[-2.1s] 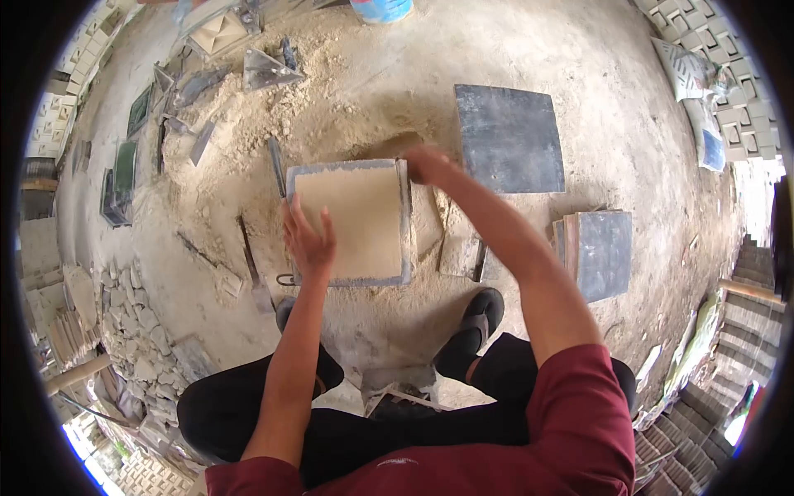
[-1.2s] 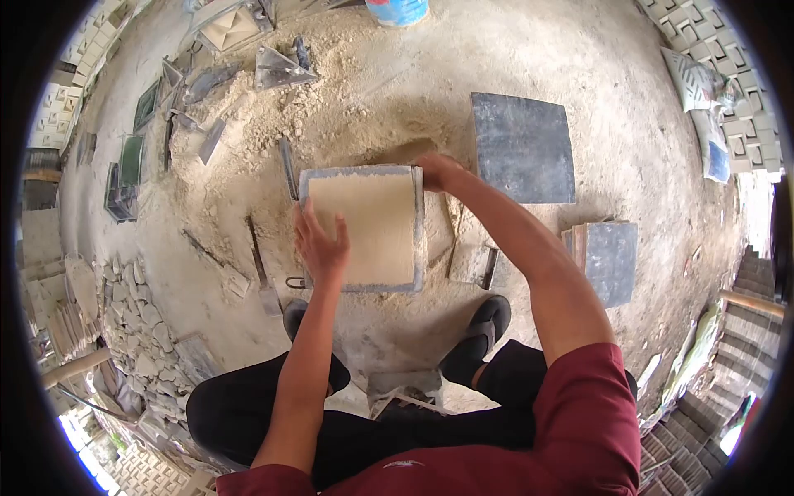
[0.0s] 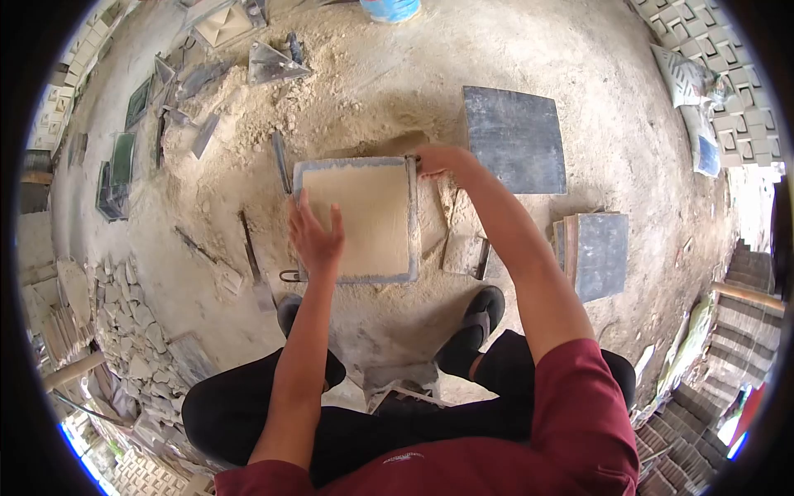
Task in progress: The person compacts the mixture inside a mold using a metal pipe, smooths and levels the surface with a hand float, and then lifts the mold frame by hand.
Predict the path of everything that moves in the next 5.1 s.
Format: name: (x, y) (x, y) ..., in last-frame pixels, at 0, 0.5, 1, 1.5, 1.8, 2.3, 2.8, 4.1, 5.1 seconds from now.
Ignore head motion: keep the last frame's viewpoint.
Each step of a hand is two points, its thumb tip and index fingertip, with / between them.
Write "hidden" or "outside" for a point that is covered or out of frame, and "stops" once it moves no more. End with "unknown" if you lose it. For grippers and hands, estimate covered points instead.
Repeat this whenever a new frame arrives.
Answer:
left hand: (336, 209)/(304, 193) (334, 206)/(302, 190) (335, 207)/(302, 191) (333, 206)/(301, 191) (335, 206)/(301, 190) (334, 207)/(300, 191) (284, 252)/(284, 244) (303, 267)/(300, 273) (312, 286)/(312, 277)
right hand: (418, 173)/(419, 179) (420, 162)/(421, 154) (424, 174)/(427, 174) (418, 162)/(421, 159) (423, 178)/(424, 179) (414, 159)/(408, 154) (419, 176)/(413, 157) (405, 205)/(413, 203) (408, 202)/(412, 206)

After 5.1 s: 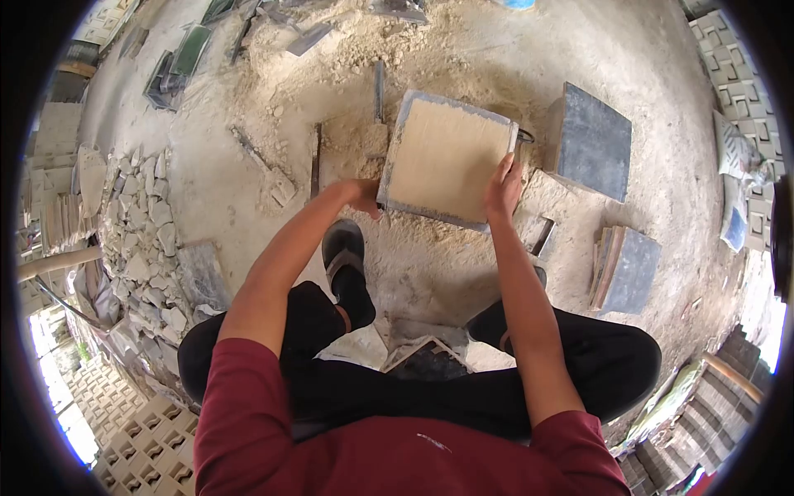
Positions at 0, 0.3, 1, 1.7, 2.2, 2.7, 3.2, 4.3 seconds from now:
left hand: (377, 215)/(377, 207) (373, 205)/(368, 198) (375, 217)/(373, 205) (374, 212)/(372, 205) (385, 209)/(374, 199) (375, 221)/(368, 215) (375, 209)/(370, 200) (408, 107)/(386, 129)
right hand: (510, 157)/(504, 165) (508, 155)/(504, 165) (505, 154)/(503, 165) (510, 155)/(504, 169) (513, 155)/(502, 169) (517, 156)/(503, 167) (517, 156)/(504, 165) (514, 139)/(505, 164)

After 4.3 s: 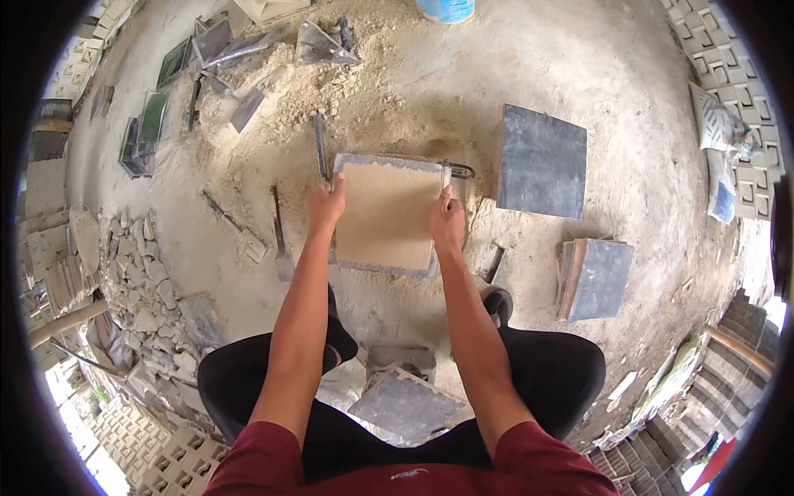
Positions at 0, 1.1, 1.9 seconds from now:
square metal mold filled with sand mixture: (388, 213) (551, 218) (610, 106)
left hand: (339, 174)/(327, 192) (493, 147)/(456, 188) (571, 76)/(562, 89)
right hand: (445, 186)/(441, 209) (617, 209)/(594, 236) (650, 126)/(640, 117)

